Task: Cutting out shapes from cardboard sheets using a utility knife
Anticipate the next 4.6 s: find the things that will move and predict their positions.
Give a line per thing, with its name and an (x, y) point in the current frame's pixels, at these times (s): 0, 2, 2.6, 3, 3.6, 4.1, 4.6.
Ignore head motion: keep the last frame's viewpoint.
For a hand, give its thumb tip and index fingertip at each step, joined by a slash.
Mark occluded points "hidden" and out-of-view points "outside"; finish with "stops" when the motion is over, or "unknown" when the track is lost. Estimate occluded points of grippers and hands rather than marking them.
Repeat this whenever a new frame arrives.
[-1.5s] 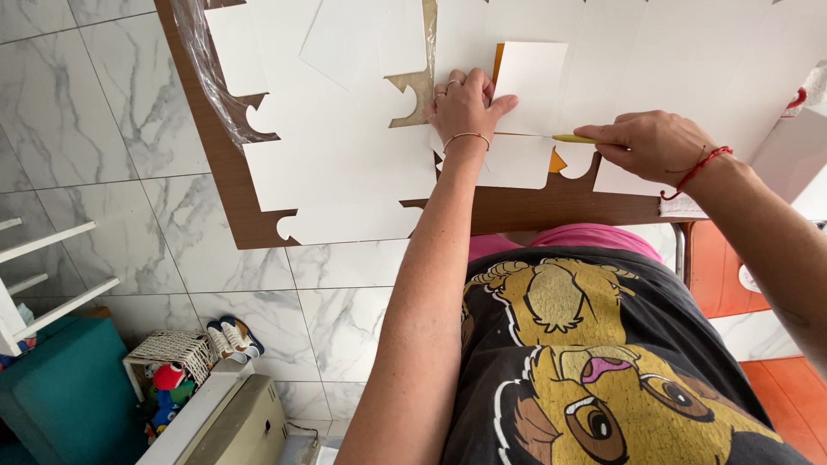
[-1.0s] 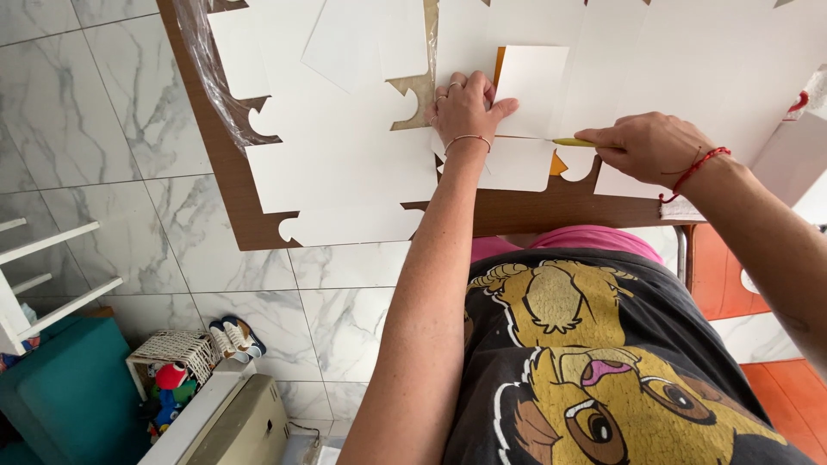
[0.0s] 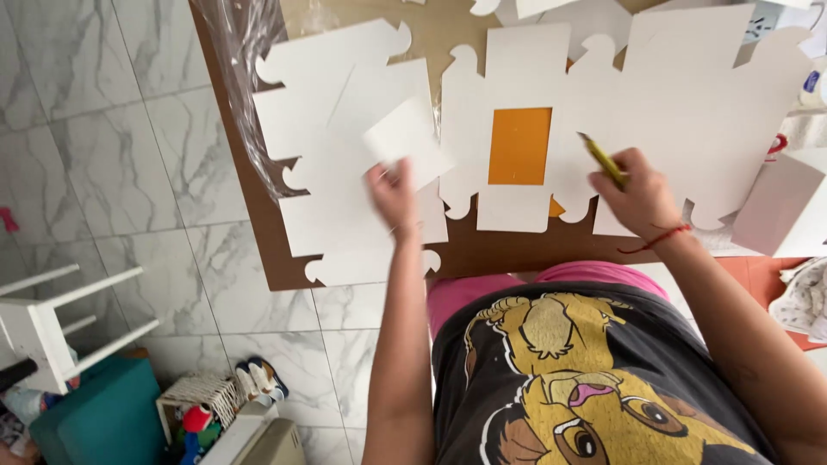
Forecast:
yellow utility knife: (603, 161) hidden (436, 106) (455, 17) (460, 34) stops
white rectangular card cutout: (408, 145) (384, 177) (389, 175) (383, 138) (311, 64) (294, 46) (294, 46)
white rectangular card: (370, 94) (370, 94) (370, 94) (382, 90) (330, 32) (312, 16) (312, 16)
left hand: (410, 162)/(395, 168) (398, 197)/(362, 194) (386, 181)/(339, 153) (361, 130)/(336, 106) (279, 33)/(274, 21) (264, 82)/(237, 56) (294, 149)/(264, 129)

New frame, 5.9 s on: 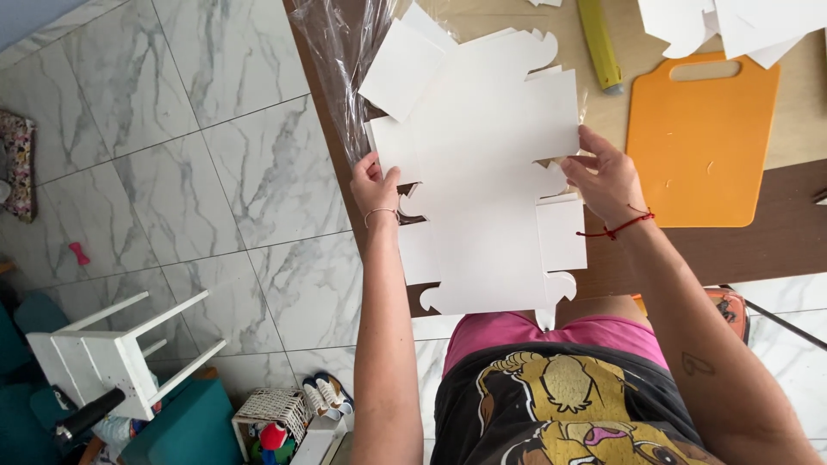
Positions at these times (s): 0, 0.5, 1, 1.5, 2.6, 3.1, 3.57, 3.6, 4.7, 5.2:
white rectangular card cutout: (402, 71) (402, 71) (402, 71) (402, 71) (431, 58) (467, 84) (675, 169) (668, 169) (666, 164) (674, 160)
white die-cut box blank: (478, 174) (479, 174) (483, 175) (524, 194) (707, 204) (704, 195) stops
yellow and black pencil: outside outside outside outside outside (799, 152) (728, 164) (732, 163) (729, 153) (728, 152)
left hand: (399, 170)/(374, 155) (398, 169)/(375, 154) (403, 157)/(385, 158) (427, 164)/(431, 175) (455, 90)/(397, 54) (464, 100)/(441, 85) (676, 145)/(668, 119) (663, 140)/(662, 113) (657, 238)/(685, 238) (660, 208)/(696, 191)
right hand: (564, 165)/(581, 128) (562, 167)/(581, 135) (572, 158)/(591, 127) (615, 148)/(619, 136) outside outside (702, 165)/(713, 173) (704, 165)/(715, 173) (704, 157)/(722, 160) (704, 156)/(720, 164)

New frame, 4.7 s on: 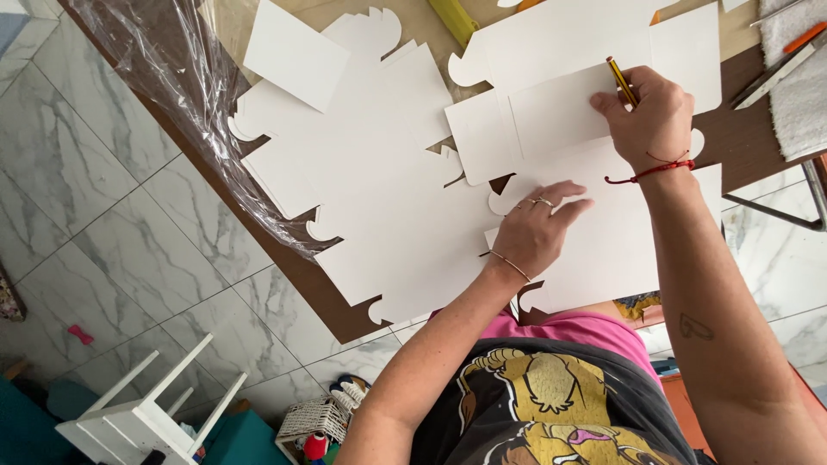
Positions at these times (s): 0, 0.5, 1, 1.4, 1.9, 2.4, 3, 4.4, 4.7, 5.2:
yellow and black pencil: (623, 84) (621, 83) (707, 63) (672, 91) (555, 85) (554, 81) (653, 70) (569, 162) (657, 132) (572, 112)
left hand: (560, 207)/(586, 201) (559, 170)/(588, 145) (569, 168)/(588, 146) (572, 169)/(590, 146) (571, 166)/(584, 152) (574, 170)/(584, 150) (582, 163)/(589, 128) (540, 145)/(572, 128) (530, 127)/(572, 125) (563, 157)/(572, 137)
right hand: (597, 96)/(618, 93) (597, 96)/(616, 99) (678, 72)/(669, 78) (656, 80)/(652, 87) (547, 85)/(548, 84) (550, 84)/(549, 82) (648, 68)/(644, 66) (561, 159)/(561, 154) (649, 127)/(652, 129) (566, 114)/(568, 111)

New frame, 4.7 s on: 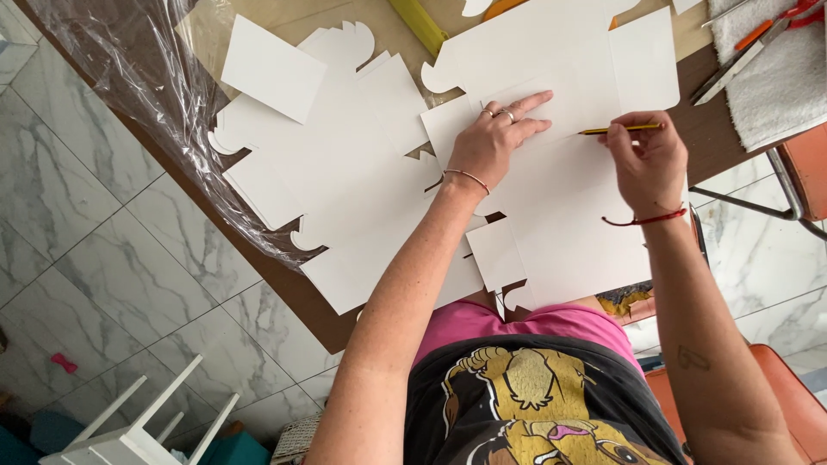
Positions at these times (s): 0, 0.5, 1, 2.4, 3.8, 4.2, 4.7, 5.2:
yellow utility knife: (420, 23) (420, 23) (420, 23) (420, 23) (420, 23) (409, 1) (579, 148) (653, 95)
white rectangular card cutout: (534, 110) (534, 110) (534, 110) (257, 157) (264, 158) stops
yellow and black pencil: (622, 128) (540, 111) (499, 124) (696, 18) stops
left hand: (505, 129)/(544, 126) (538, 157)/(545, 137) (545, 176)/(543, 142) (350, 180)/(297, 159) (441, 162)/(440, 159) (425, 18)/(388, 8) (561, 180)/(558, 172) (516, 114)/(520, 72)
right hand: (616, 125)/(618, 126) (536, 115)/(537, 112) (499, 129)/(499, 131) (684, 126)/(688, 122) (671, 64)/(676, 49) (552, 138)/(550, 126) (577, 140)/(563, 136) (652, 119)/(671, 66)

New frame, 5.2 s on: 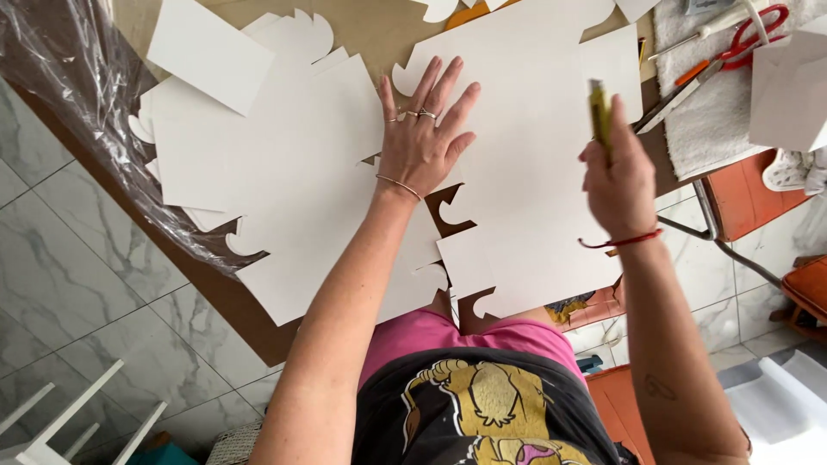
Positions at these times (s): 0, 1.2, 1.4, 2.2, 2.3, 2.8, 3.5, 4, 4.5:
yellow utility knife: (601, 125) (560, 99) (559, 98) (556, 109) (557, 113) (561, 136) (565, 159) (581, 167) (654, 161)
left hand: (472, 128)/(477, 86) (476, 131)/(488, 85) (476, 130)/(488, 84) (477, 134)/(486, 84) (477, 134)/(487, 84) (477, 134)/(486, 85) (477, 136)/(487, 85) (477, 143)/(486, 89) (448, 247)/(438, 234)
right hand: (598, 146)/(618, 97) (568, 125)/(573, 82) (568, 125)/(572, 82) (567, 138)/(570, 94) (568, 142)/(570, 97) (572, 164)/(575, 121) (574, 186)/(578, 146) (589, 190)/(585, 161) (646, 179)/(637, 184)

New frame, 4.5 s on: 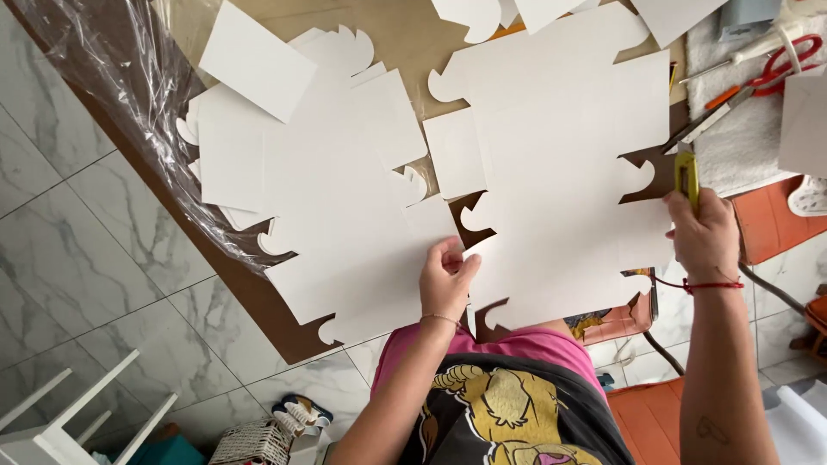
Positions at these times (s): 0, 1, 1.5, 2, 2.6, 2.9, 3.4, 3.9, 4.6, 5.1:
yellow utility knife: (687, 182) (577, 146) (551, 114) (546, 111) (552, 126) (555, 138) (567, 163) (576, 188) (609, 200) (624, 163)
white die-cut box blank: (556, 172) (465, 160) (459, 157) (459, 157) (459, 157) (459, 157) (459, 157) (459, 157) (459, 157) (464, 176)
left hand: (476, 257)/(465, 244) (517, 165)/(510, 126) (526, 158)/(522, 115) (526, 157)/(522, 114) (524, 159)/(521, 113) (525, 159)/(521, 114) (524, 162)/(520, 114) (525, 162)/(521, 116) (519, 177)/(518, 124) (357, 237)/(329, 230)
right hand: (678, 199)/(668, 203) (583, 173)/(594, 125) (564, 141)/(556, 100) (564, 139)/(554, 100) (570, 154)/(558, 114) (575, 168)/(562, 129) (583, 193)/(573, 155) (590, 215)/(581, 178) (613, 216)/(612, 198) (621, 181)/(622, 193)

